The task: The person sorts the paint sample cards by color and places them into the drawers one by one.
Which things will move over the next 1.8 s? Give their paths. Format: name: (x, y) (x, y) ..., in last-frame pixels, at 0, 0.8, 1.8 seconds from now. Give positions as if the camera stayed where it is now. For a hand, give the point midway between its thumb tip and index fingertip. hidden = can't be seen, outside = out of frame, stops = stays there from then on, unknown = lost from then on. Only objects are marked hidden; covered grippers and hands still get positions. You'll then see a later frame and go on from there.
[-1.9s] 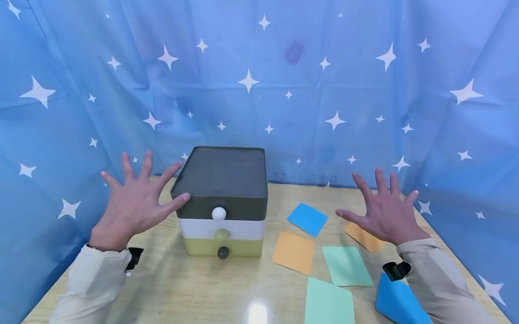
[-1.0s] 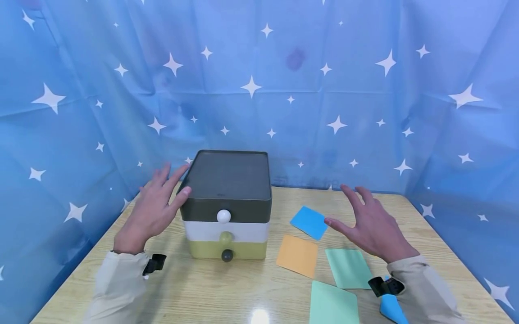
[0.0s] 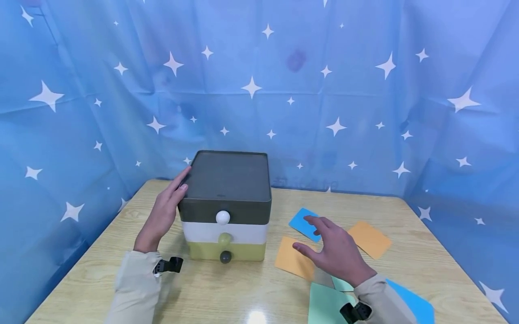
right hand: (306, 232) (266, 251) (227, 228)

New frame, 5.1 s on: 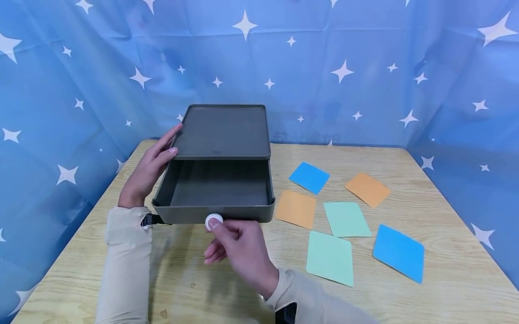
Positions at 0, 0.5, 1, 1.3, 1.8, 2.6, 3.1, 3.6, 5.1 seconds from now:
orange paint sample card: (296, 210) (296, 210) (296, 210) (296, 210) (296, 210) (296, 210) (296, 210) (290, 206) (302, 168)
right hand: (210, 227) (208, 236) (209, 240) (205, 275) (267, 273) (297, 209) (297, 213) (293, 213) (310, 176)

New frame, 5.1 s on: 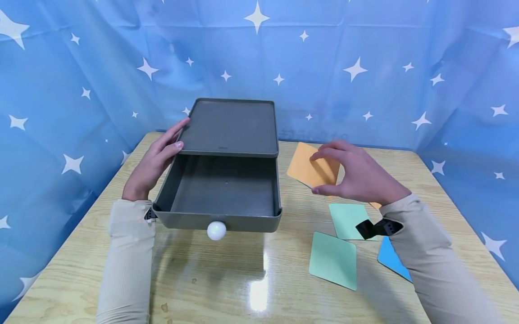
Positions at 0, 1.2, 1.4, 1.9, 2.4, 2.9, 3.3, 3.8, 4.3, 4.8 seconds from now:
orange paint sample card: (313, 168) (255, 178) (246, 184) (239, 184) (242, 196) stops
right hand: (319, 177) (264, 193) (256, 198) (250, 195) (253, 191) (267, 179) (296, 162) (319, 162) (326, 171) (335, 178)

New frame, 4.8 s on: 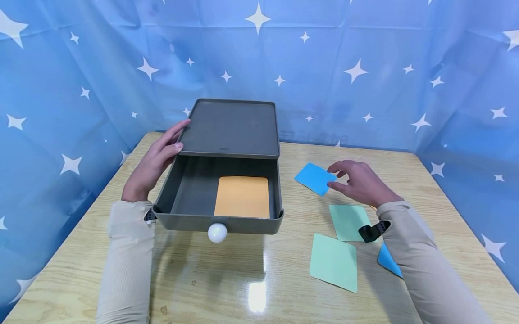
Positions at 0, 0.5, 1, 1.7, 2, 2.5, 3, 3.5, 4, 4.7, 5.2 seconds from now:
orange paint sample card: (367, 194) (367, 194) (367, 194) (367, 194) (367, 194) (367, 192) (367, 189) (361, 183) (356, 176) (343, 171) (330, 168)
right hand: (335, 179) (344, 187) (360, 187) (375, 191) (375, 191) (376, 192) (375, 191) (368, 186) (364, 180) (351, 177) (339, 175)

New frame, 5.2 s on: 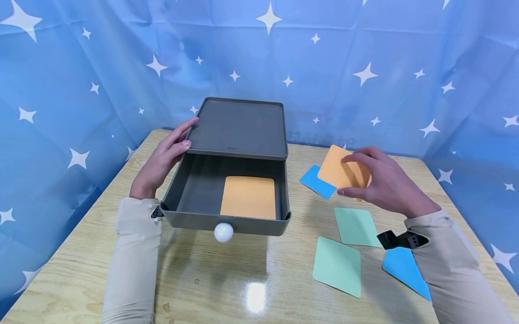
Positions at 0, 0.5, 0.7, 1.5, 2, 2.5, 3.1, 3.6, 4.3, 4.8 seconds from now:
orange paint sample card: (344, 171) (334, 171) (328, 172) (292, 185) (269, 191) (251, 186) (249, 194) stops
right hand: (347, 178) (340, 181) (333, 183) (299, 197) (277, 205) (258, 198) (258, 196) (263, 197) (241, 237) (225, 264)

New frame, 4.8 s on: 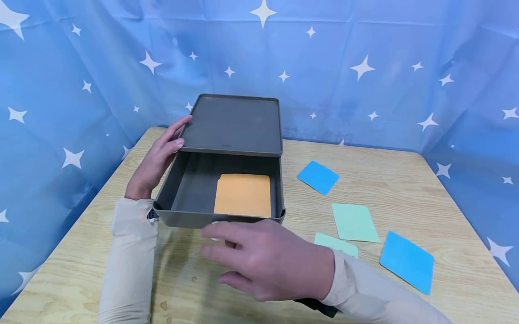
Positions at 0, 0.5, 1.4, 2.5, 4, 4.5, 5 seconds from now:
dark gray drawer with white knob: (221, 204) (221, 204) (225, 185) (231, 160) stops
orange paint sample card: (242, 197) (242, 197) (245, 177) hidden hidden hidden hidden
white drawer with green knob: hidden hidden hidden (217, 182) (221, 182) (230, 192) (228, 202)
right hand: (218, 264) (219, 239) (223, 205) (229, 171) (234, 191) (235, 205) (232, 226)

